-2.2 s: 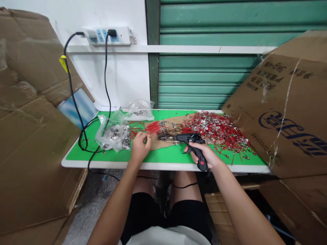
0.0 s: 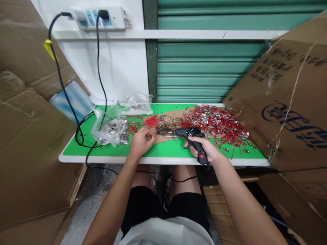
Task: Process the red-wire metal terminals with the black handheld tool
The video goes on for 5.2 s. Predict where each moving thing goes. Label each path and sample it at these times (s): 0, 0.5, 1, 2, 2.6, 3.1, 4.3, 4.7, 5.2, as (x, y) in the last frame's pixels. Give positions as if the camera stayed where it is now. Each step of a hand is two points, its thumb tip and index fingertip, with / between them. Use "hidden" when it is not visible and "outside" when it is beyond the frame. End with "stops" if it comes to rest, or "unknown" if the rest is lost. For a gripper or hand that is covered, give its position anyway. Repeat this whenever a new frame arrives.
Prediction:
right hand: (188, 137)/(186, 146) (187, 137)/(187, 146) (187, 137)/(187, 146) (188, 137)/(183, 139) (188, 137)/(184, 144) (188, 136)/(184, 140) (189, 135)/(186, 143) (189, 136)/(188, 141) (188, 136)/(185, 143)

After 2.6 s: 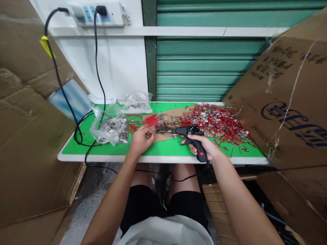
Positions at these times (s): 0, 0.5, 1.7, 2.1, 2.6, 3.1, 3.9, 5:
black soldering gun: (193, 134) (193, 134) (194, 134) (194, 134) (194, 134) (194, 134) (199, 133) (203, 131)
right hand: (187, 135)/(183, 143) (187, 135)/(183, 139) (188, 134)/(185, 141) (188, 134)/(188, 139) (188, 134)/(184, 141) (189, 135)/(184, 136) (196, 133)/(190, 134) (200, 131)/(194, 130)

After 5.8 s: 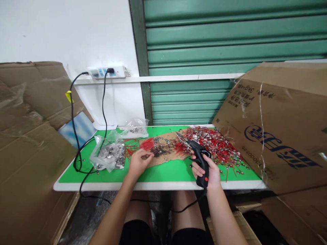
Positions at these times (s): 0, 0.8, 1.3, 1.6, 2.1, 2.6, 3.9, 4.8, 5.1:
black soldering gun: (199, 153) (200, 153) (201, 153) (199, 153) (198, 153) (198, 153) (185, 157) stops
red wire with metal terminal: (153, 154) (157, 139) hidden hidden hidden hidden hidden hidden hidden
red wire with metal terminal: hidden hidden hidden hidden hidden (149, 145) (150, 154) stops
left hand: (154, 153)/(155, 154) (157, 140)/(157, 139) (158, 137)/(157, 138) (157, 150)/(157, 152) (157, 154)/(159, 155) (148, 146)/(147, 147) (149, 158)/(149, 159) stops
right hand: (201, 154)/(195, 151) (202, 154)/(195, 150) (201, 154)/(195, 150) (200, 153)/(194, 150) (199, 153)/(193, 150) (198, 154)/(193, 150) (181, 157)/(179, 166) stops

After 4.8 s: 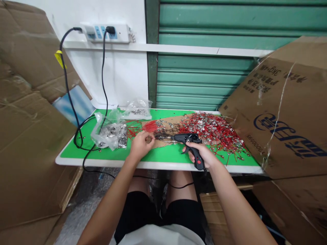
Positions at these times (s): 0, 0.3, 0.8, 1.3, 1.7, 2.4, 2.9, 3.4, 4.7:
black soldering gun: (191, 142) (190, 141) (191, 141) (191, 141) (191, 141) (191, 141) (191, 142) (196, 141) (202, 138)
right hand: (186, 142)/(184, 151) (186, 142)/(184, 151) (186, 142)/(183, 150) (185, 142)/(185, 151) (186, 142)/(184, 149) (186, 142)/(182, 149) (186, 142)/(182, 148) (193, 141)/(187, 143) (202, 138)/(195, 136)

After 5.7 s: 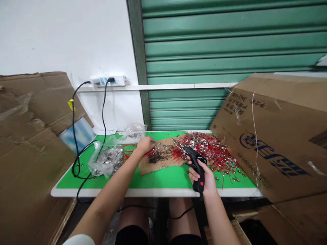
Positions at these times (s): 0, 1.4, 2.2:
left hand: (155, 144)/(155, 143) (152, 159)/(151, 160) (145, 148)/(144, 149)

